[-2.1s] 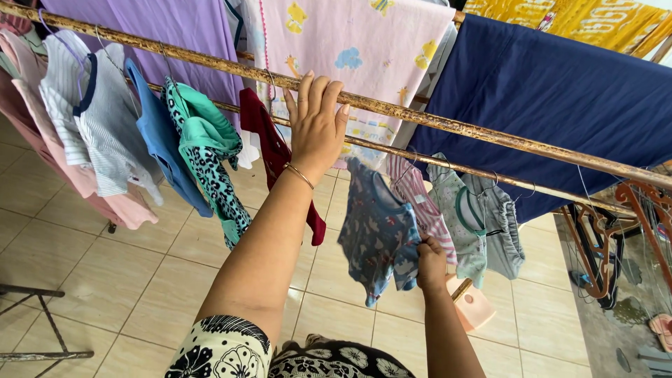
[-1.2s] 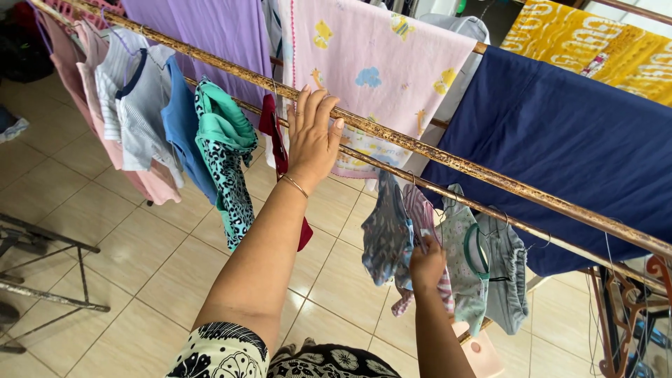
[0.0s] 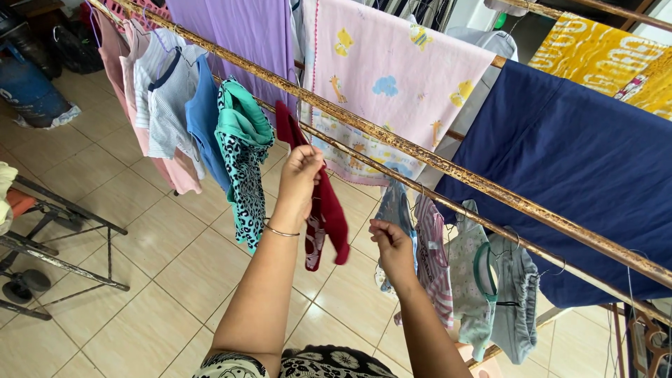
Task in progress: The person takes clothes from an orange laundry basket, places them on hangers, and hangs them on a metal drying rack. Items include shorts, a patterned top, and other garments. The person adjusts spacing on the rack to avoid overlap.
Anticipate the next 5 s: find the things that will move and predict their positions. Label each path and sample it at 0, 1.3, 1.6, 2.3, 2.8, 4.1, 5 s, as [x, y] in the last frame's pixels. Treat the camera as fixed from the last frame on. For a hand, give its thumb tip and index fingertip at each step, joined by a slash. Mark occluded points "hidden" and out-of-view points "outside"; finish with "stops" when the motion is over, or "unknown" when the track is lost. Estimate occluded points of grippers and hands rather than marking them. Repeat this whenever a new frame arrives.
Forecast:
dark red baby shirt on hanger: [320, 200] [369, 243] [368, 222] [349, 213] stops
teal leopard-print garment on hanger: [245, 158] [245, 158] [245, 158] [245, 158] [237, 153] [279, 218] [302, 191]
left hand: [320, 156]/[320, 153] [303, 211]/[307, 203] [272, 219]/[274, 210] [200, 189]/[191, 178] [177, 144]/[172, 132] [214, 97]/[212, 86] [232, 111]/[233, 97]
right hand: [377, 231]/[371, 219] [380, 249]/[391, 234] [372, 246]/[377, 229] [296, 205]/[296, 190] [235, 155]/[240, 145] [295, 207]/[297, 200] [336, 151]/[326, 141]

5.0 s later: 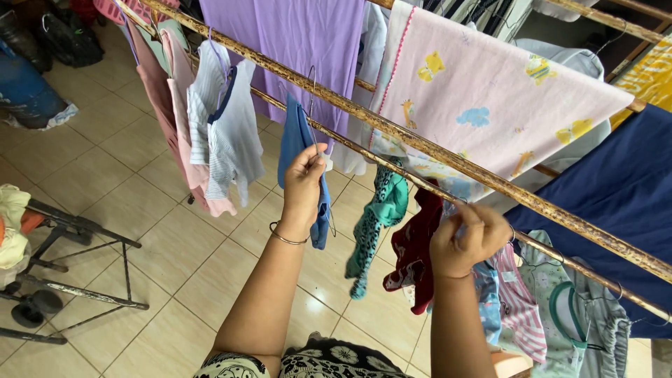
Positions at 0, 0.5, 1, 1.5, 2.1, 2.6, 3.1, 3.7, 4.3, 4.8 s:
plain blue top on hanger: [301, 168] [310, 206] [303, 218] [357, 216] [356, 213] [347, 201] stops
pale shirt with navy collar on hanger: [233, 136] [233, 136] [233, 136] [233, 136] [233, 136] [233, 136] [241, 129] [251, 137] [254, 131] [290, 189]
left hand: [323, 159]/[323, 143] [304, 189]/[305, 178] [324, 215]/[328, 205] [357, 202]/[361, 194] [343, 201]/[334, 191] [223, 159]/[204, 137] [230, 138]/[211, 123] [247, 121]/[242, 117] [256, 128]/[257, 111] [294, 205]/[297, 191]
right hand: [462, 213]/[455, 205] [476, 191]/[486, 169] [485, 190]/[491, 169] stops

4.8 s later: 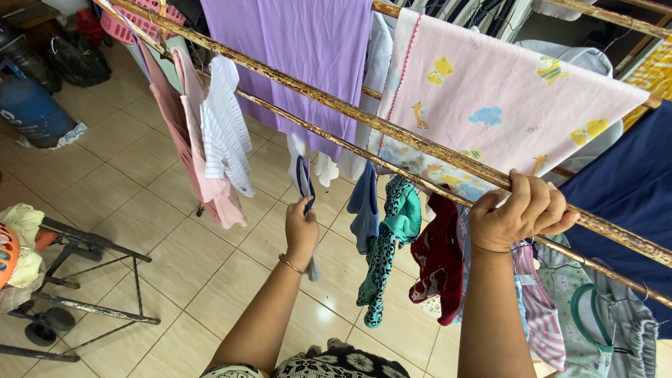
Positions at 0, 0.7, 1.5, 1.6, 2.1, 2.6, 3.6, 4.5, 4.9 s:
pale shirt with navy collar on hanger: [304, 194] [329, 212] [338, 200] stops
white striped shirt on hanger: [225, 126] [225, 126] [225, 126] [225, 126] [227, 118] [240, 134] [283, 203] [305, 203] [313, 175]
left hand: [309, 211]/[311, 196] [331, 200]/[332, 189] [278, 154]/[269, 137] [249, 146]/[244, 126] [217, 124]/[200, 109] [234, 117]/[227, 97] [283, 193]/[275, 177] [305, 188]/[306, 173] [302, 195]/[290, 185]
right hand: [509, 192]/[513, 175] [509, 199]/[512, 176] [509, 193]/[511, 174] [510, 191]/[511, 173] [507, 188]/[513, 170] [508, 191]/[513, 171] [401, 211]/[401, 183] [347, 269]/[344, 255] [352, 253]/[349, 239]

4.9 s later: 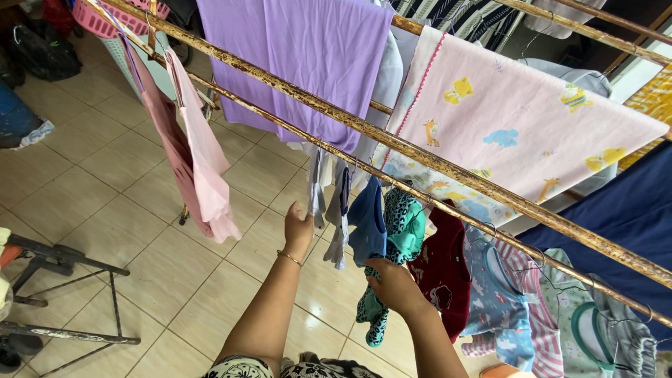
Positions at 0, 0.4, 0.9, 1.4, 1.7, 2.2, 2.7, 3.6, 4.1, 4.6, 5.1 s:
left hand: [310, 212]/[296, 202] [261, 203]/[250, 191] [291, 218]/[282, 204] [358, 232]/[353, 216] [389, 236]/[383, 220] [449, 262]/[444, 244] [425, 276]/[418, 261] [267, 303]/[255, 291] [138, 314]/[125, 302] outside/[24, 371] [26, 288]/[16, 278]
right hand: [369, 278]/[363, 262] [361, 275]/[356, 261] [387, 286]/[380, 271] [459, 319]/[457, 301] [510, 338]/[504, 320] [583, 377]/[577, 356] [581, 358]/[571, 346] [433, 296]/[427, 291] [316, 267]/[310, 264] [249, 234]/[240, 230] [226, 147]/[226, 136]

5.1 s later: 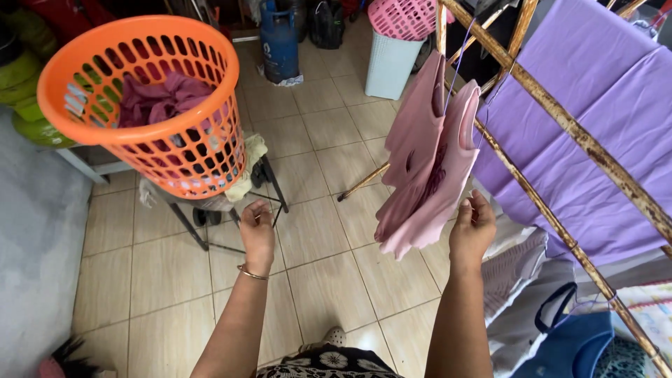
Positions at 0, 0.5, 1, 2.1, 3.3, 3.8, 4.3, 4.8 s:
light pink top on hanger: [443, 178] [444, 166] [446, 164] [463, 238] [454, 223] stops
dusty mauve top on hanger: [414, 142] [414, 142] [414, 142] [414, 142] [414, 142] [407, 151] [404, 159] [420, 141]
left hand: [263, 213]/[262, 202] [311, 161]/[312, 152] [361, 134]/[364, 128] [369, 139]/[374, 133] [324, 131]/[327, 123] [294, 128]/[297, 118] [287, 128]/[289, 117] [276, 132]/[277, 123]
right hand: [469, 201]/[474, 191] [469, 161]/[472, 149] [463, 175]/[465, 165] [470, 247]/[479, 242] [435, 134]/[442, 126] [423, 129]/[423, 119] [421, 133]/[436, 120] [395, 127]/[391, 116]

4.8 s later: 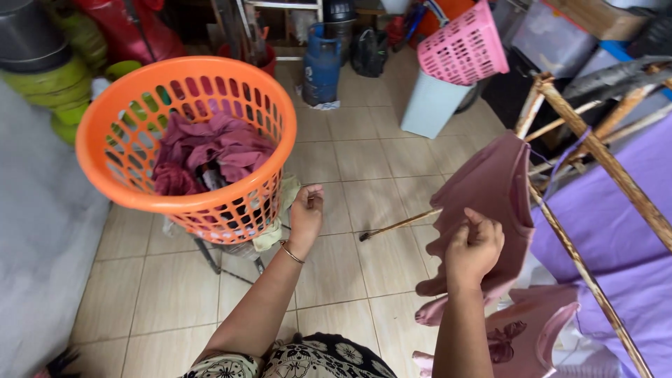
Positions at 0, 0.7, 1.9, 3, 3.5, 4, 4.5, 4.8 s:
pink elastic-waist pants: [215, 147] [215, 147] [237, 140] [268, 174] [312, 183] [397, 285] [422, 338] outside
left hand: [317, 196]/[320, 186] [203, 219]/[206, 206] [138, 133]/[138, 116] [193, 139]/[195, 133] [273, 167]/[278, 158] [357, 229]/[370, 226] [423, 301]/[439, 306] [457, 359]/[473, 365]
right hand: [465, 228]/[463, 217] [371, 224]/[366, 219] [223, 150]/[223, 143] [269, 144]/[267, 139] [361, 195]/[375, 200] [464, 305]/[465, 299] outside outside

